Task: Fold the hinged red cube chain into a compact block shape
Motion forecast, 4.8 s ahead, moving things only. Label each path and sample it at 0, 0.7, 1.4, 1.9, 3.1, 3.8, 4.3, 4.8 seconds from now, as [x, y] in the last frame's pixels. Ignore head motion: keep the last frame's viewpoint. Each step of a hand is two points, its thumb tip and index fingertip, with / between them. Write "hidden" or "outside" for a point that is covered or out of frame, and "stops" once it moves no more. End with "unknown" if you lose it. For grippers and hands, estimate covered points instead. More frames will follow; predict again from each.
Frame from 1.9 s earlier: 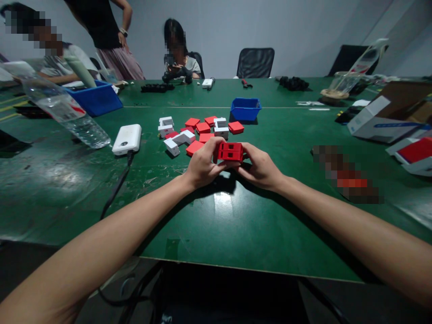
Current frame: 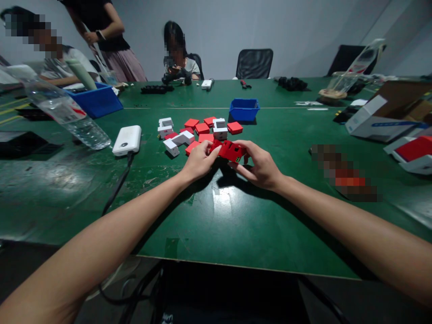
red C-shaped plastic piece: [227, 150] [229, 145] [228, 148] [229, 148] [229, 150] [237, 158] [234, 147] [232, 151]
left hand: [222, 147]/[217, 152] [222, 144]/[220, 148] [220, 141]/[220, 138] [217, 140]/[216, 151] [227, 148]/[221, 140] [236, 172]/[239, 147] [224, 147]/[223, 138] [225, 144]/[219, 157]
right hand: [231, 164]/[231, 146] [233, 154]/[240, 154] [230, 162]/[236, 148] [234, 154]/[235, 150] [229, 167]/[229, 149] [229, 171]/[228, 154] [229, 164]/[236, 146] [234, 158]/[240, 142]

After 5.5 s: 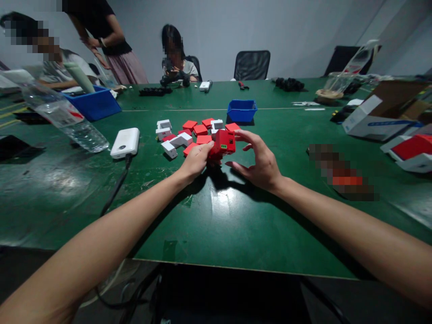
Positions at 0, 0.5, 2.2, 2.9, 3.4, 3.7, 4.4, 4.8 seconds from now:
red C-shaped plastic piece: [222, 147] [203, 137] hidden [225, 159] [225, 154] [224, 154] [229, 149] [232, 148]
left hand: [214, 142]/[220, 157] [205, 141]/[210, 142] unknown
right hand: [229, 163]/[237, 133] [231, 161]/[229, 148] [228, 169]/[225, 166] [230, 158]/[224, 155] [229, 164]/[228, 147] [233, 165]/[231, 148] [238, 159]/[233, 139] [239, 153]/[231, 143]

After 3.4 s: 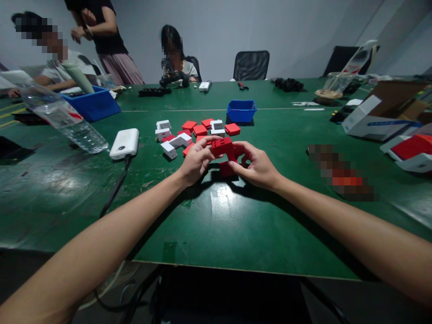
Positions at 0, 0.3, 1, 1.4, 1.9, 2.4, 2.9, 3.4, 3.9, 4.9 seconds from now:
red C-shaped plastic piece: [225, 155] [224, 155] [229, 150] [232, 149] [239, 147] [234, 156] [235, 157] [233, 157] [231, 160] [229, 160]
left hand: [215, 157]/[219, 140] [194, 136]/[194, 152] [196, 133]/[193, 157] [198, 132]/[195, 157] [205, 139]/[195, 156] [203, 139]/[193, 156] [210, 142]/[198, 159] [226, 155]/[215, 168] [226, 158]/[224, 166] [228, 157]/[221, 163]
right hand: [229, 165]/[228, 148] [233, 166]/[230, 149] [237, 160]/[232, 139] [239, 154]/[231, 143] [239, 146]/[239, 151] [230, 156]/[237, 159] [231, 157]/[235, 161] [229, 157]/[235, 160] [228, 159]/[234, 161] [226, 159]/[234, 163]

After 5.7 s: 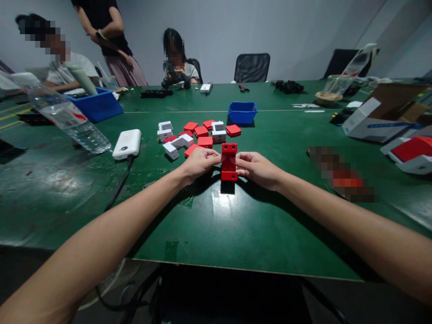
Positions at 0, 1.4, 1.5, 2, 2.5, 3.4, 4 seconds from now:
red C-shaped plastic piece: [229, 162] [235, 156] [233, 156] [233, 159] [233, 160] [236, 158] [237, 160]
left hand: [230, 159]/[223, 163] [207, 141]/[209, 158] [208, 142]/[209, 159] [203, 137]/[208, 158] [209, 140]/[211, 162] [159, 119]/[164, 131] [166, 133]/[171, 129]
right hand: [228, 161]/[236, 164] [231, 158]/[236, 156] [231, 161]/[239, 157] [228, 158]/[227, 156] [227, 164]/[228, 158] [233, 161]/[230, 153] [234, 162]/[230, 153]

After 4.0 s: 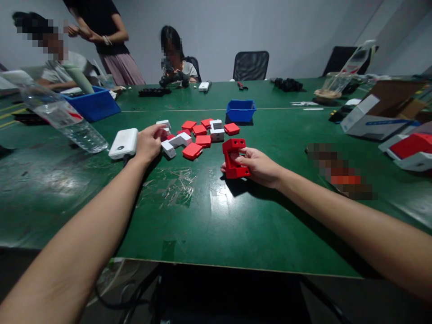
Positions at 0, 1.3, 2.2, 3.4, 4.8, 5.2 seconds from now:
red C-shaped plastic piece: [235, 158] [233, 159] [233, 159] [240, 153] [227, 167] [223, 165]
red square block: hidden hidden hidden [221, 163] [247, 147] [241, 161]
red square block: [167, 138] [171, 153] hidden [200, 193] hidden hidden
white C-shaped plastic piece: [175, 144] [187, 147] stops
red square block: [192, 151] [202, 148] [197, 148] stops
left hand: [163, 131]/[168, 128] [183, 176]/[180, 176] [208, 178]/[188, 179] [218, 171]/[209, 158] [237, 188]/[231, 138] [233, 188]/[227, 149]
right hand: [231, 160]/[227, 152] [230, 160]/[227, 151] [230, 159]/[227, 150] [234, 150]/[234, 144] [224, 162]/[220, 150] [234, 151]/[234, 151]

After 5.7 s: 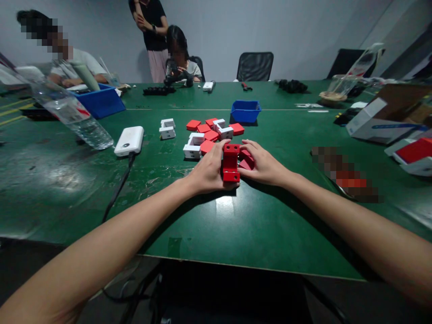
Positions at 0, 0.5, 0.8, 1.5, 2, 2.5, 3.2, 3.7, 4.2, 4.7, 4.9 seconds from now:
red square block: [247, 160] [251, 154] [254, 154] [252, 150] [250, 151] [250, 151] [249, 149] [245, 149] [246, 148] [252, 150] [251, 147]
right hand: [236, 171]/[236, 153] [237, 154]/[245, 150] [252, 133]/[254, 144] [242, 158]/[249, 146] [241, 161]/[242, 150] [242, 161]/[242, 150] [239, 157]/[242, 148] [239, 149]/[243, 147] [242, 152]/[244, 144] [248, 159]/[247, 144] [245, 156]/[246, 140]

